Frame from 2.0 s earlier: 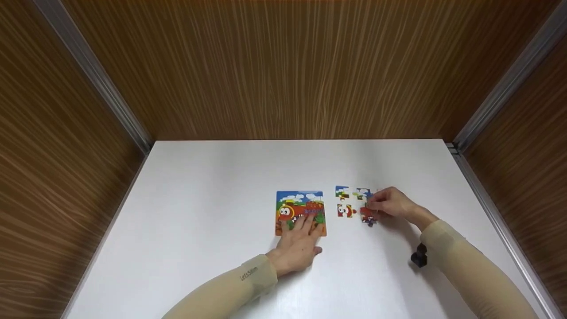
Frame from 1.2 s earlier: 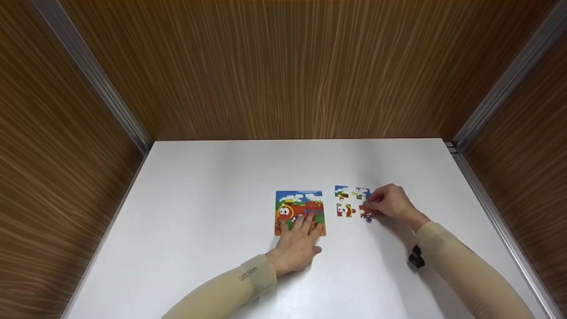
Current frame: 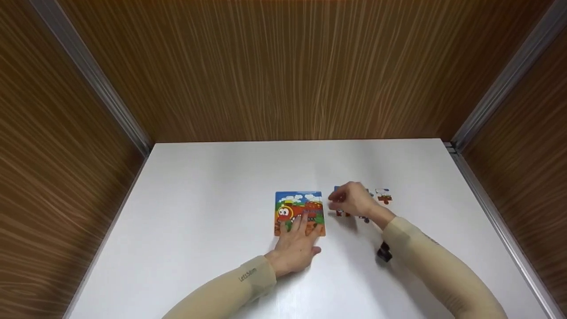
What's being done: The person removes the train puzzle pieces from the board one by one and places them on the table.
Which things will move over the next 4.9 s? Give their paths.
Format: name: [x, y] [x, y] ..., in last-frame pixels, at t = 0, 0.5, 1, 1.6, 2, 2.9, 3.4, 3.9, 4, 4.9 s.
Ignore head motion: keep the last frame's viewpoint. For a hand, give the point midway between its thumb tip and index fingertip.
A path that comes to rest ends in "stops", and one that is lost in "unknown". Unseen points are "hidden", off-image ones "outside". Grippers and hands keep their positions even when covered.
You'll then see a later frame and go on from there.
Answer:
red and green edge puzzle piece with train cab: [315, 213] [313, 213] [313, 213] [312, 208] [336, 199] [386, 208] [390, 214] [389, 215] stops
left hand: [326, 234] [326, 234] [326, 234] [326, 234] [327, 234] [327, 234] [327, 234] [326, 234] [326, 234] [316, 224]
right hand: [334, 200] [320, 208] [322, 208] [326, 203] [345, 198] [392, 199] [397, 207] [396, 208] [396, 208] [368, 201]

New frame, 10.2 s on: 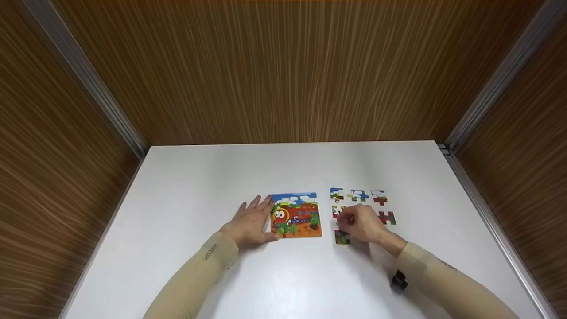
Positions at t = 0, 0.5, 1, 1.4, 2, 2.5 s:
right hand: [343, 222] [322, 218] [301, 220] stops

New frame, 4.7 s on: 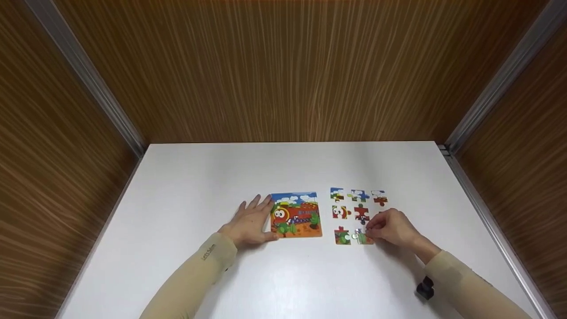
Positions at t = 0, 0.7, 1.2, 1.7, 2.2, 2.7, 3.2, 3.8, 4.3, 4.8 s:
orange corner puzzle piece with green bush: [314, 229] [314, 229] [314, 229] [314, 229] [314, 229] [312, 229] [312, 228] [313, 227] [333, 223] [353, 223]
right hand: [371, 230] [372, 229] [360, 219] [333, 217] [316, 219] [313, 222] [313, 221] [318, 217] [336, 215] [357, 215]

